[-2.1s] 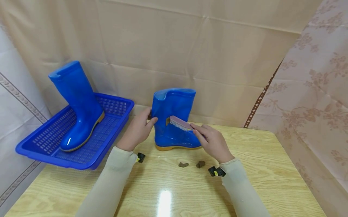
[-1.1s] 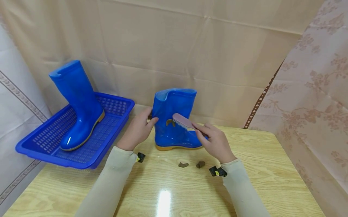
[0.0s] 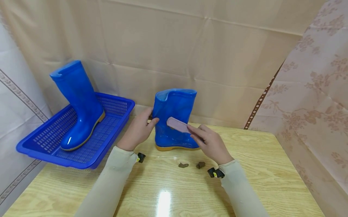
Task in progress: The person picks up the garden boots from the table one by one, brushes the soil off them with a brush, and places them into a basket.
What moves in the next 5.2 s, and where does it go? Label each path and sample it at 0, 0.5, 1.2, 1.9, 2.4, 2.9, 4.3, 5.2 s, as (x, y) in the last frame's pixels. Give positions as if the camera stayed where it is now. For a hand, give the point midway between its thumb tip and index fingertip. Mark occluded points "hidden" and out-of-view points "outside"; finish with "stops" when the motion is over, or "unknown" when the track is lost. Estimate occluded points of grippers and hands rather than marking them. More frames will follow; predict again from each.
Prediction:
mauve cleaning brush: (183, 128) (182, 131) (183, 129) (183, 132) (183, 138) (181, 137) (208, 113) (209, 113)
brown clump of soil: hidden hidden hidden (166, 129) (170, 128) (190, 161) (196, 157) (196, 157)
left hand: (159, 114) (159, 115) (159, 114) (159, 114) (159, 115) (159, 115) (160, 122) (158, 114)
right hand: (190, 132) (189, 134) (189, 132) (189, 136) (189, 140) (188, 139) (210, 124) (210, 123)

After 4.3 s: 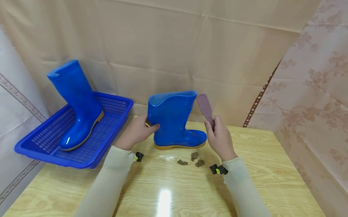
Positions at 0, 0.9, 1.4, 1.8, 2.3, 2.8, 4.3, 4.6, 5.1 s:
blue rubber boot: (172, 122) (173, 117) (167, 116) (167, 116) (166, 114) (166, 113) (166, 114) (168, 114) (172, 118)
mauve cleaning brush: (207, 112) (207, 111) (207, 111) (205, 111) (203, 112) (202, 114) (200, 115) (200, 115) (192, 120)
left hand: (158, 121) (156, 113) (153, 113) (151, 112) (152, 113) (176, 124) (165, 115) (165, 113) (164, 112)
right hand: (208, 122) (208, 121) (209, 121) (208, 121) (205, 123) (205, 122) (203, 123) (203, 124) (196, 128)

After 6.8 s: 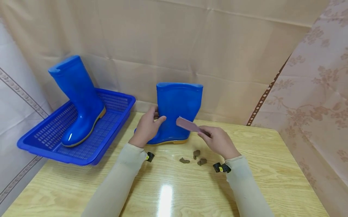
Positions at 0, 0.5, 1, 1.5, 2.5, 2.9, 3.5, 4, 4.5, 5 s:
mauve cleaning brush: (192, 127) (188, 124) (190, 125) (194, 128) (188, 138) (194, 120) (202, 116) (208, 120) (219, 126) (222, 129)
right hand: (197, 132) (194, 130) (195, 129) (198, 133) (194, 144) (200, 132) (206, 129) (211, 132) (223, 138) (227, 142)

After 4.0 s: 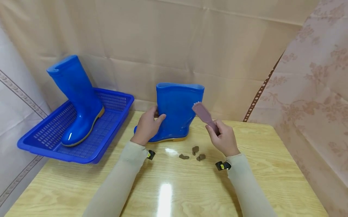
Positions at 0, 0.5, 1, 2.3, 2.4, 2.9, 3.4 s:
blue rubber boot: (175, 113) (175, 115) (171, 107) (158, 94) (157, 92) (145, 84) (136, 78)
mauve cleaning brush: (206, 117) (217, 122) (219, 126) (228, 134) (229, 135) (231, 137) (232, 142)
left hand: (164, 111) (165, 112) (162, 107) (149, 94) (147, 93) (134, 84) (126, 78)
right hand: (209, 129) (220, 134) (225, 138) (233, 139) (233, 140) (235, 142) (236, 145)

